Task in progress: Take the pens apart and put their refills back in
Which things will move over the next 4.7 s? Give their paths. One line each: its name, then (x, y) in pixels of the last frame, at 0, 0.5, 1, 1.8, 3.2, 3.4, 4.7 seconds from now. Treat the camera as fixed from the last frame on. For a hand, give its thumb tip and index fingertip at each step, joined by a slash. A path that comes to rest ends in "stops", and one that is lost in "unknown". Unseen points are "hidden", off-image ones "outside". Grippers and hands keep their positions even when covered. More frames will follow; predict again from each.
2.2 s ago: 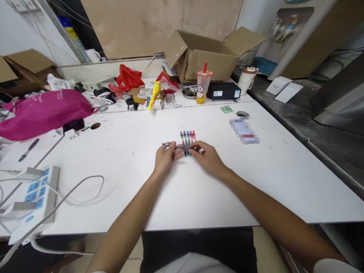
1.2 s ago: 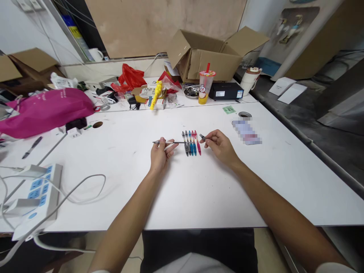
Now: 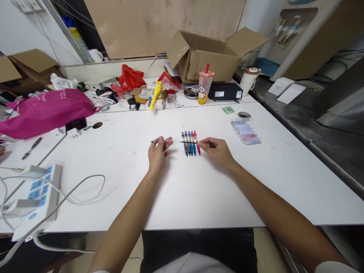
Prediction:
black gel pen: (162, 142) (174, 144) (175, 144) (181, 147) (181, 147) (181, 147) (181, 155)
left hand: (162, 136)/(163, 139) (174, 138)/(172, 143) (171, 137)/(170, 142) (180, 142)/(178, 144) (178, 141)/(177, 143) (179, 141)/(178, 144) (178, 143)/(174, 138)
right hand: (199, 143)/(199, 147) (197, 145)/(194, 146) (197, 150)/(191, 147) (194, 149)/(194, 153) (193, 152)/(192, 156) (193, 151)/(194, 156) (197, 145)/(195, 143)

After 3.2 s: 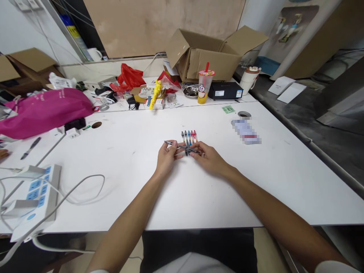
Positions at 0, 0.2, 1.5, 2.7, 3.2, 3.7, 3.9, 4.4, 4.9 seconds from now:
black gel pen: (180, 147) (180, 147) (181, 155) (177, 147) stops
left hand: (178, 141)/(177, 143) (179, 141)/(177, 144) (178, 143)/(174, 138) (177, 140)/(178, 136) (175, 134)/(173, 132) (178, 138)/(177, 140) (177, 139)/(176, 143) (176, 139)/(176, 144) (173, 138)/(174, 144)
right hand: (192, 152)/(192, 156) (192, 151)/(193, 156) (197, 145)/(195, 143) (188, 153)/(183, 148) (192, 150)/(187, 143) (190, 151)/(186, 160) (190, 153)/(191, 159) (192, 149)/(192, 146) (192, 150)/(190, 148)

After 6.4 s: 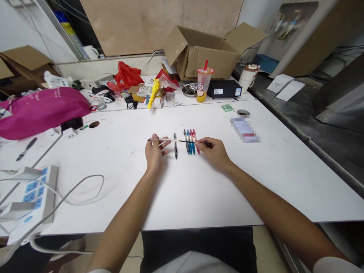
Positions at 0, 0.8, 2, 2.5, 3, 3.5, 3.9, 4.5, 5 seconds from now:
black gel pen: (159, 140) (171, 143) (181, 145) (180, 146) (180, 146) (180, 146) (180, 147) stops
left hand: (156, 133)/(160, 139) (166, 135)/(169, 141) (180, 140)/(178, 142) (175, 138)/(173, 142) (176, 138)/(174, 142) (177, 139)/(175, 141) (178, 140)/(176, 139) (172, 138)/(167, 135) (175, 139)/(171, 137)
right hand: (196, 144)/(196, 147) (194, 146)/(190, 146) (192, 150)/(191, 151) (192, 150)/(191, 151) (191, 150)/(192, 155) (190, 150)/(189, 157) (189, 152)/(186, 160) (191, 151)/(188, 152) (184, 160)/(182, 149)

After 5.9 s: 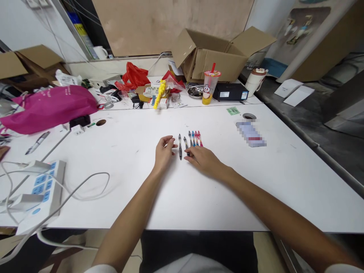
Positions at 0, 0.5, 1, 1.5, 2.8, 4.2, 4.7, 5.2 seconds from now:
black gel pen: (191, 141) (191, 141) (191, 141) (192, 140) (184, 149) (170, 143) (176, 146) (164, 142)
left hand: (173, 139)/(173, 138) (175, 142)/(176, 142) (177, 144)/(179, 143) (184, 143)/(185, 143) (179, 142)/(179, 146) (164, 137)/(166, 143) (172, 139)/(172, 145) (162, 136)/(165, 142)
right hand: (186, 157)/(185, 155) (180, 161)/(182, 156) (193, 156)/(187, 150) (198, 147)/(189, 141) (195, 153)/(194, 153) (210, 143)/(208, 140) (198, 150)/(198, 153) (205, 146)/(204, 146)

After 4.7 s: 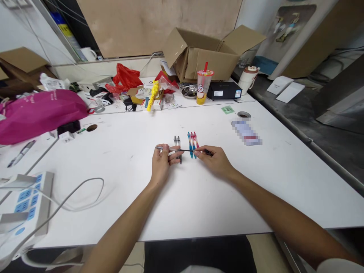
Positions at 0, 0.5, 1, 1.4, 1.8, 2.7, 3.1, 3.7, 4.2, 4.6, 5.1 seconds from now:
black gel pen: (172, 149) (160, 146) (166, 147) (172, 149) (175, 151) (183, 153) (180, 152) (181, 153) (180, 154) (178, 159) (182, 153)
left hand: (168, 143)/(168, 149) (157, 140)/(161, 146) (162, 141)/(166, 147) (168, 143)/(169, 149) (171, 144)/(172, 149) (177, 147)/(174, 150) (176, 146)/(173, 150) (176, 147)/(174, 150) (177, 148)/(175, 150) (173, 147)/(169, 139) (177, 147)/(169, 137)
right hand: (195, 153)/(195, 156) (202, 148)/(201, 148) (200, 151)/(198, 151) (199, 151)/(197, 153) (195, 156)/(192, 154) (194, 157)/(192, 155) (193, 156)/(193, 158) (193, 155)/(192, 162) (192, 158)/(191, 168) (196, 154)/(193, 161) (188, 166)/(200, 173)

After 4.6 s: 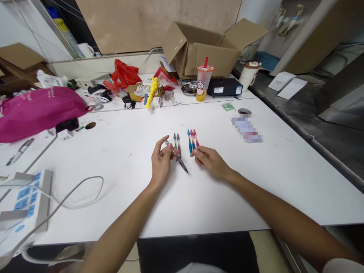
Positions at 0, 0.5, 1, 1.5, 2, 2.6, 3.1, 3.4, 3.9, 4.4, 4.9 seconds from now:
black gel pen: (177, 157) (182, 150) (183, 146) stops
blue gel pen: (190, 142) (190, 142) (190, 142) (190, 142) (192, 141) (178, 151) (179, 151) (179, 151) (179, 150) (168, 146) (172, 147)
left hand: (172, 144)/(168, 137) (176, 144)/(168, 135) (173, 145)/(175, 146) (174, 146)/(176, 147) (173, 146)/(175, 146) (174, 143)/(174, 145) (175, 144)/(175, 148) (176, 145)/(175, 148) (176, 146)/(174, 148) (163, 140)/(163, 145) (171, 142)/(169, 145)
right hand: (195, 151)/(192, 158) (187, 164)/(200, 171) (185, 155)/(191, 165) (191, 156)/(185, 148) (195, 146)/(187, 143) (191, 155)/(185, 161) (190, 156)/(190, 159) (191, 153)/(190, 152) (190, 153)/(189, 152) (201, 146)/(200, 144) (195, 148)/(194, 151)

